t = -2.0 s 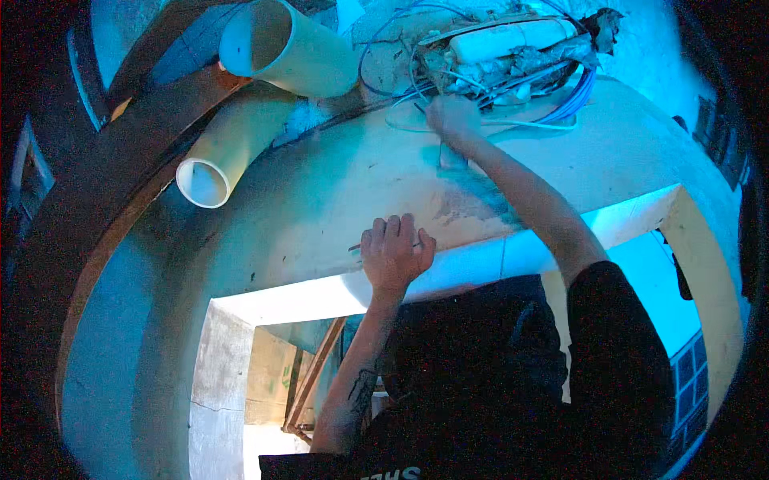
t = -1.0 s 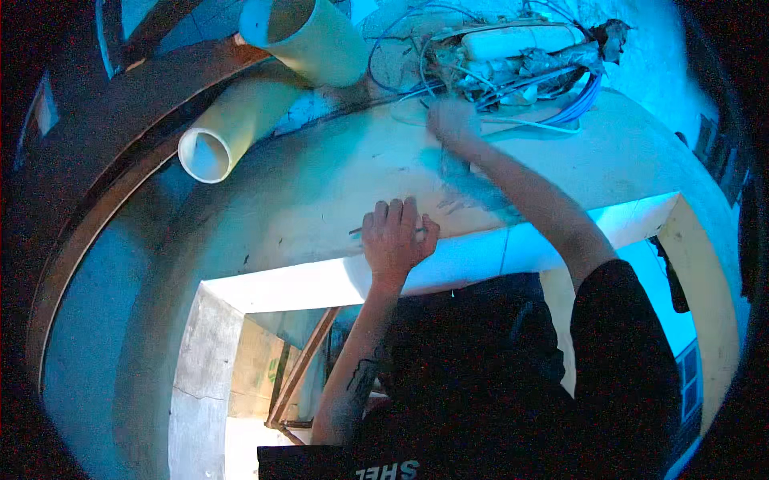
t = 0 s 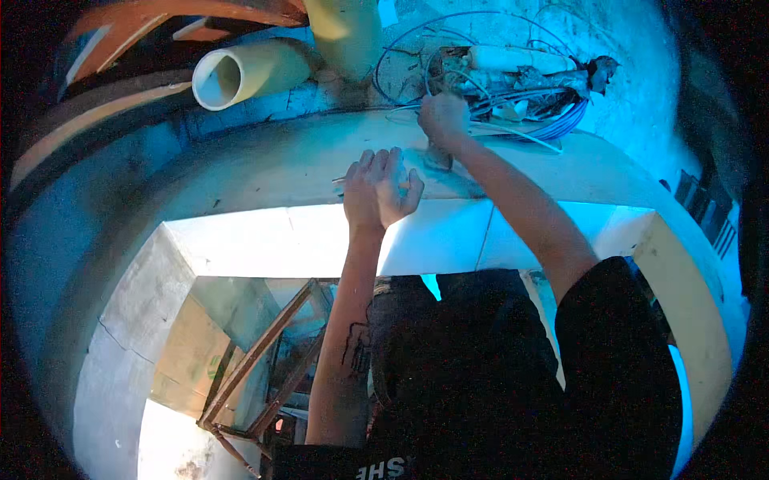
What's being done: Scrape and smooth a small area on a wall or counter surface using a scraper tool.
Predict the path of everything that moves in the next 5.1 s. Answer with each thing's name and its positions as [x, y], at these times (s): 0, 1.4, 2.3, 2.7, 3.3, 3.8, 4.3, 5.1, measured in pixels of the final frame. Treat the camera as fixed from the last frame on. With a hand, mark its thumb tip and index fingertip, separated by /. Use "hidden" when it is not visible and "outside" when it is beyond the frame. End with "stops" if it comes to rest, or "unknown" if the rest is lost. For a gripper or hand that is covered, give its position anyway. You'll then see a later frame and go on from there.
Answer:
wide-blade metal scraper: [439, 155] [471, 149] [444, 171] [448, 169] [452, 148] [451, 150] [435, 179] [434, 171]
small hand tool with a thin dark metal tip: [371, 179] [375, 181] [372, 179] [371, 180] [373, 181] [343, 188] stops
left hand: [410, 171]/[399, 158] [407, 169]/[397, 166] [411, 172]/[408, 153] [404, 174]/[402, 152] [404, 178]/[401, 155] [380, 186]/[367, 180] stops
right hand: [434, 102]/[441, 106] [459, 99]/[459, 103] [448, 122]/[450, 127] [450, 114]/[453, 120] [444, 103]/[447, 109] [439, 107]/[445, 115] [419, 124]/[430, 131] [421, 118]/[429, 126]

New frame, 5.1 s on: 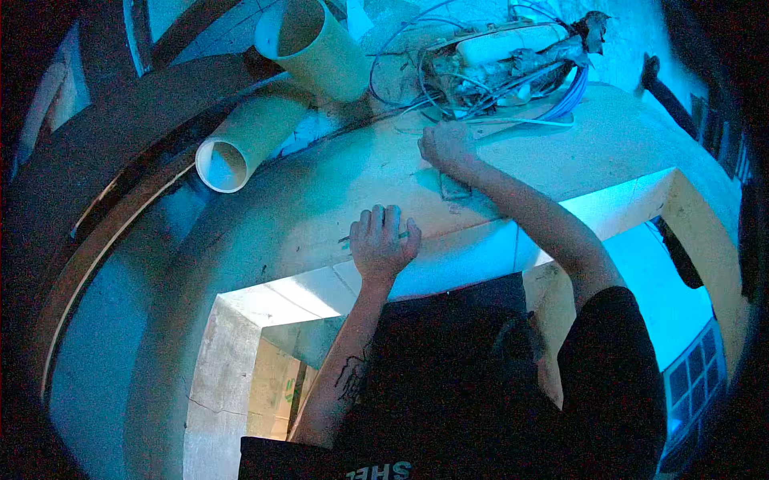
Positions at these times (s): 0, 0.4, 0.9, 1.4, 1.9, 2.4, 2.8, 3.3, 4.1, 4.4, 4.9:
wide-blade metal scraper: [453, 182] [455, 191] [456, 169] [462, 154] [444, 207] [454, 166] [464, 148] [466, 178] [462, 187] [460, 165] [453, 202]
right hand: [426, 133]/[437, 138] [427, 139]/[438, 143] [427, 121]/[442, 127] [433, 118]/[446, 121] [415, 152]/[430, 155] [435, 121]/[442, 125] [437, 108]/[448, 115] [433, 130]/[446, 130] [429, 131]/[443, 134] [426, 131]/[441, 134] [430, 142]/[443, 147]

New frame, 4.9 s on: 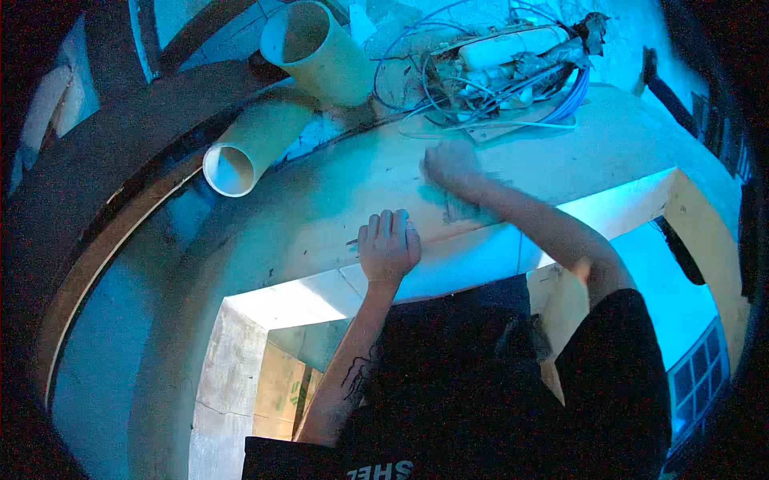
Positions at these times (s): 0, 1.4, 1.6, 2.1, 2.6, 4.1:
wide-blade metal scraper: [459, 205] [450, 185] [461, 179] [454, 188] [472, 153] [469, 161]
right hand: [437, 146]/[450, 151] [434, 140]/[442, 145] [437, 133]/[445, 137] [436, 139]/[446, 141] [457, 121]/[461, 123] [448, 120]/[456, 126]

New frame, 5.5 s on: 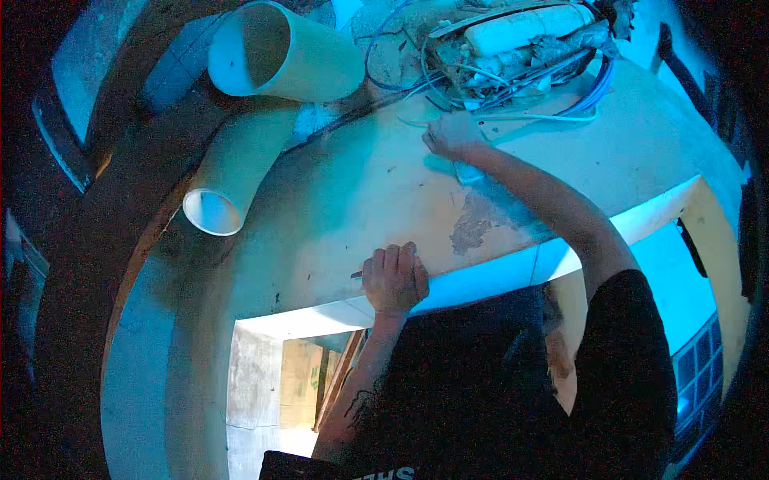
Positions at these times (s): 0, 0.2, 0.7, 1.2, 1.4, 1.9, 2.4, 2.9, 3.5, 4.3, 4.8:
wide-blade metal scraper: [466, 169] [463, 151] [457, 200] [455, 157] [451, 185] [452, 179] [454, 146] [471, 152] [465, 169] [467, 188] [467, 182]
right hand: [429, 130]/[443, 131] [431, 120]/[446, 123] [422, 151]/[433, 147] [425, 114]/[438, 116] [419, 126]/[432, 129] [421, 133]/[436, 136] [439, 107]/[452, 117] [448, 113]/[458, 117] [435, 124]/[442, 129] [441, 134]/[452, 139] [444, 130]/[453, 135]

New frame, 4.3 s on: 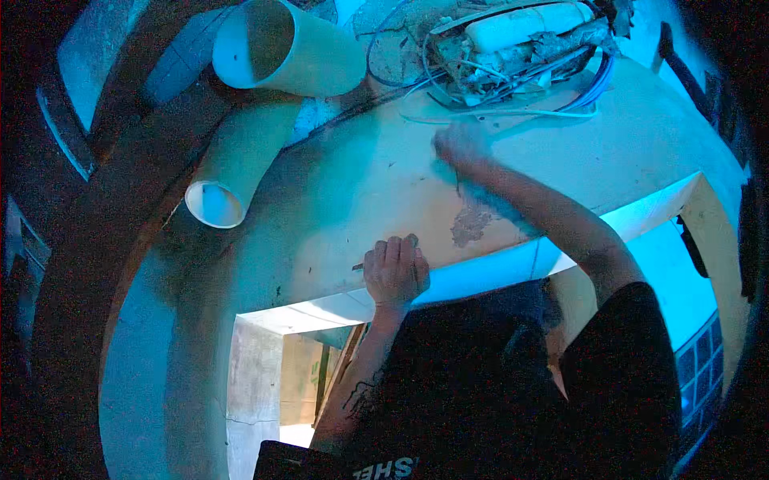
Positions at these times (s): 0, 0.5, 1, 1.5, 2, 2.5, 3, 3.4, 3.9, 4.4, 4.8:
wide-blade metal scraper: [470, 184] [469, 178] [469, 168] [468, 195] [466, 178] [459, 160] [466, 188] [465, 183] [453, 200] [465, 173] [465, 187]
right hand: [444, 130]/[456, 136] [447, 126]/[457, 132] [443, 135]/[451, 137] [440, 137]/[450, 140] [441, 134]/[446, 137] [439, 125]/[441, 124] [443, 137]/[446, 136] [434, 134]/[443, 136] [435, 142]/[442, 144] [442, 136]/[447, 140] [437, 136]/[442, 137]

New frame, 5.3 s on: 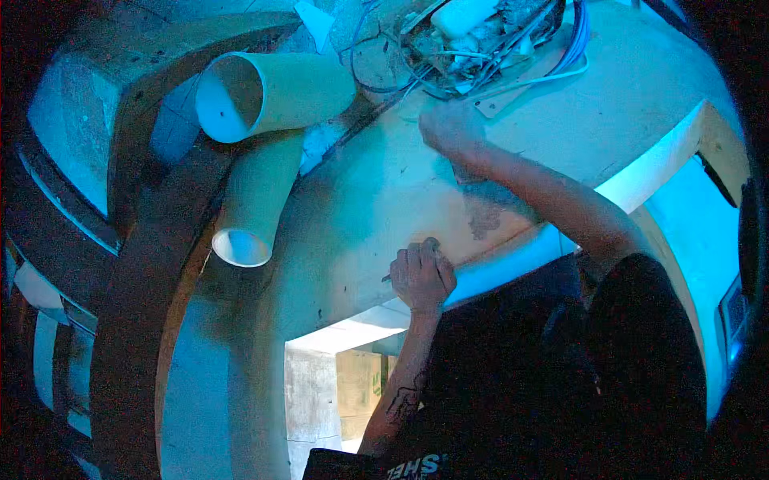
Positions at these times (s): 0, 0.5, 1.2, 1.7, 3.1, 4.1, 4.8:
wide-blade metal scraper: [466, 170] [475, 206] [466, 190] [457, 166] [511, 108] [506, 176] [482, 199]
small hand tool with a thin dark metal tip: [412, 265] [418, 260] [414, 264] [412, 264] [413, 256] [404, 228] [408, 254]
left hand: [438, 248]/[434, 242] [443, 246]/[438, 241] [443, 246]/[440, 242] [443, 247]/[438, 242] [435, 241]/[427, 235] [435, 213]/[420, 201] [452, 237]/[431, 231]
right hand: [431, 148]/[439, 150] [432, 150]/[437, 151] [433, 156]/[436, 155] [426, 123]/[430, 124] [481, 57]/[496, 74] [490, 169]/[494, 150] [486, 193]/[476, 197]

